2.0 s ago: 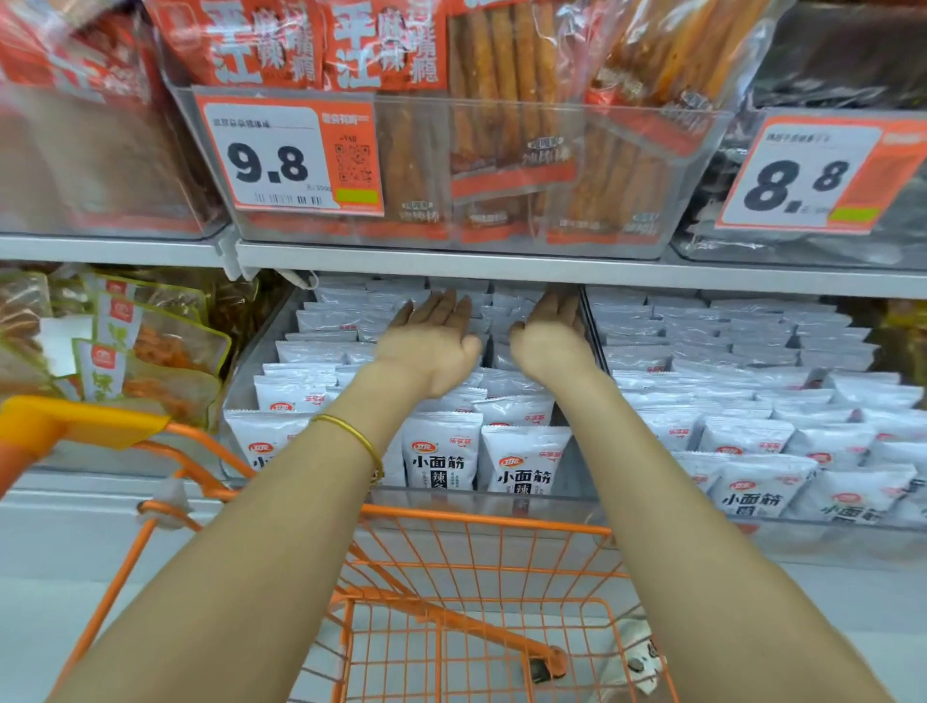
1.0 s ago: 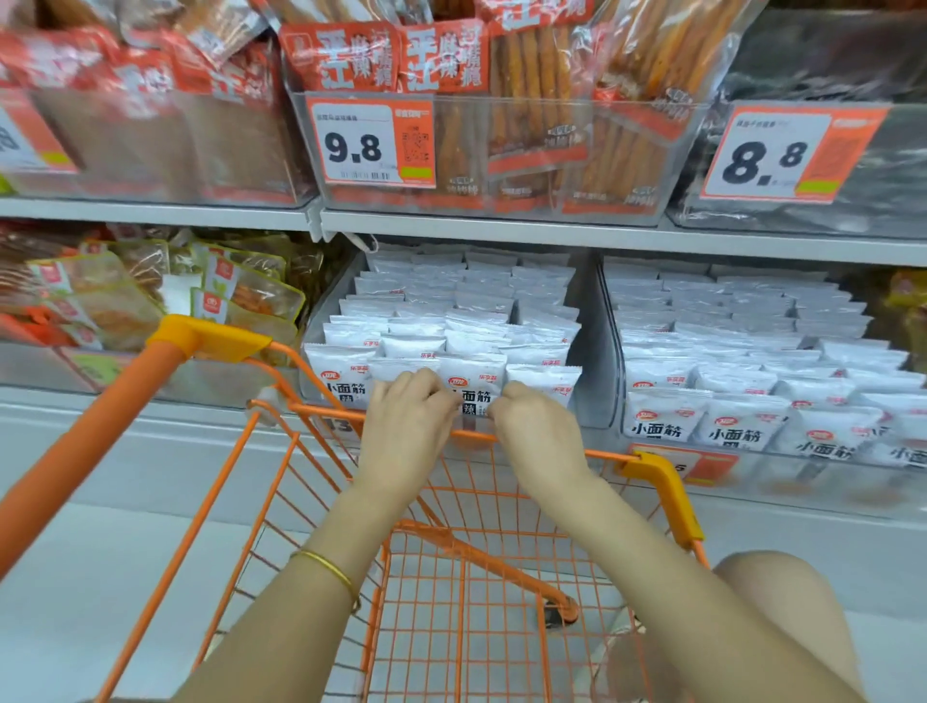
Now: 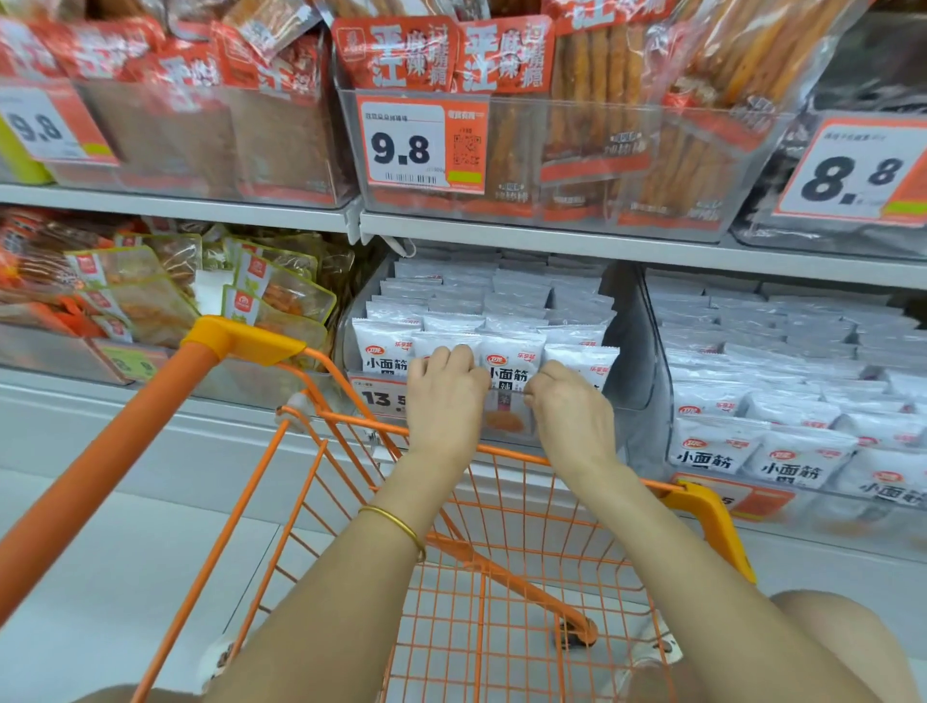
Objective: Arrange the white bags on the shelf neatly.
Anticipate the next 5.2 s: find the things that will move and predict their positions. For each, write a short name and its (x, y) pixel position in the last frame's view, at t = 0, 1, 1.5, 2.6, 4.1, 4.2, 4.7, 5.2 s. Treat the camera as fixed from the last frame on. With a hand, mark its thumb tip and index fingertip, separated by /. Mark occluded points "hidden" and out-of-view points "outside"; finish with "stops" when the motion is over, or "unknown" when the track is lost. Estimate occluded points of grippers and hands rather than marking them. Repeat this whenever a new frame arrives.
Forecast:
left hand: (462, 414)/(474, 399) (473, 374)/(478, 336) (551, 365)/(563, 327) (722, 352)/(704, 318) (830, 348)/(804, 312) (828, 345)/(807, 310) (851, 360)/(828, 324) (881, 383)/(856, 344)
right hand: (542, 401)/(537, 400) (594, 368)/(586, 338) (657, 372)/(636, 330) (748, 361)/(744, 331) (889, 352)/(885, 320) (893, 352)/(886, 318) (912, 368)/(875, 346) outside/(920, 362)

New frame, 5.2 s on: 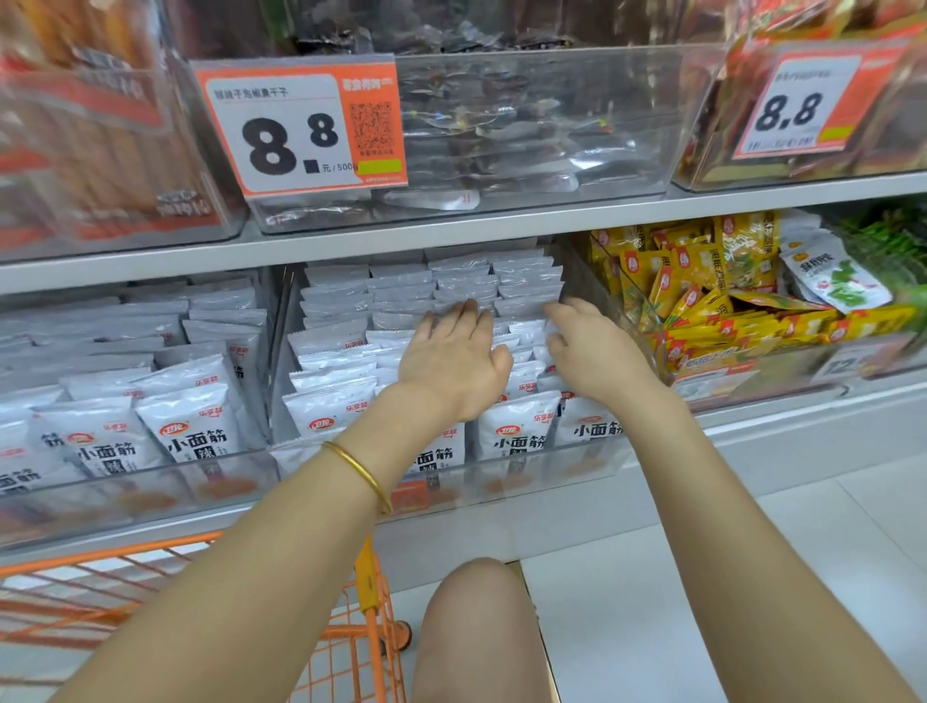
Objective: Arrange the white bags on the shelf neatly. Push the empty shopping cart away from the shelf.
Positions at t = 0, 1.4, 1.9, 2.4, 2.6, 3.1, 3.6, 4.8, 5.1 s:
clear bin of white snack bags: (456, 377) (461, 373) (465, 365) (459, 338) stops
left hand: (496, 337)/(486, 300) (426, 529)/(429, 516) (370, 515)/(379, 503) (356, 456)/(368, 446) (352, 456)/(366, 446) (379, 437)/(391, 430) (494, 390)/(486, 325) (347, 430)/(343, 360) (159, 581)/(138, 505)
right hand: (557, 328)/(546, 301) (485, 477)/(480, 463) (468, 451)/(480, 450) (454, 400)/(462, 405) (450, 398)/(461, 400) (481, 403)/(476, 390) (559, 351)/(574, 321) (436, 414)/(423, 370) (252, 522)/(223, 480)

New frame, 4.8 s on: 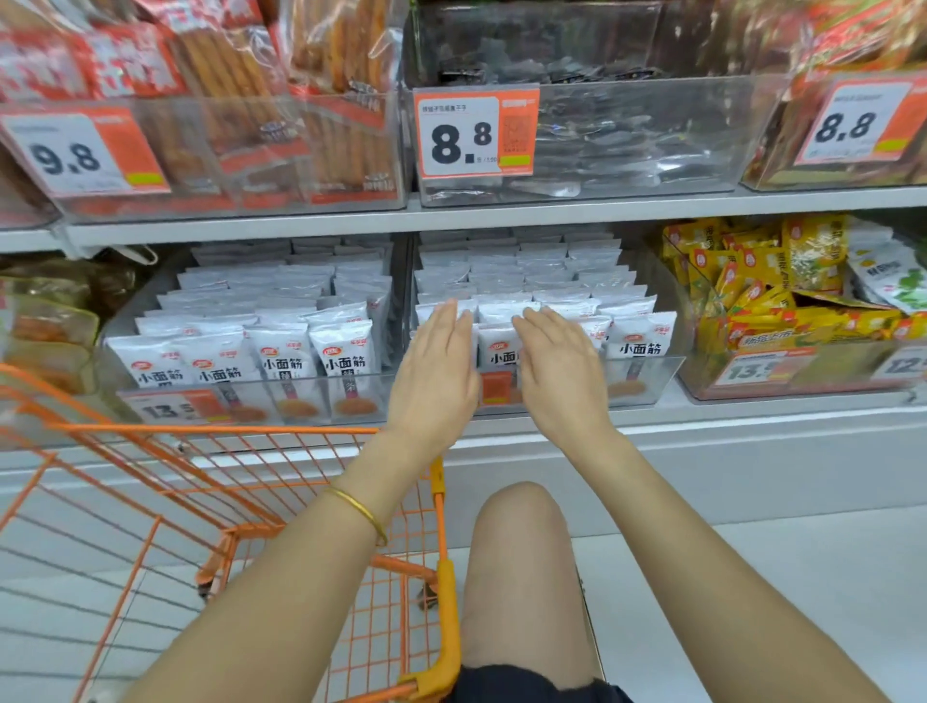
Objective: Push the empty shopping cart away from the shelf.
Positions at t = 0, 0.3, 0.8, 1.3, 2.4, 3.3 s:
orange shopping cart: (239, 544) (239, 544) (167, 598) (107, 622) outside outside
left hand: (463, 358)/(463, 307) (333, 441)/(320, 390) (104, 641)/(99, 617) (34, 637)/(20, 685) outside outside
right hand: (530, 355)/(520, 323) (394, 412)/(373, 383) (198, 514)/(175, 457) (129, 528)/(117, 456) outside outside

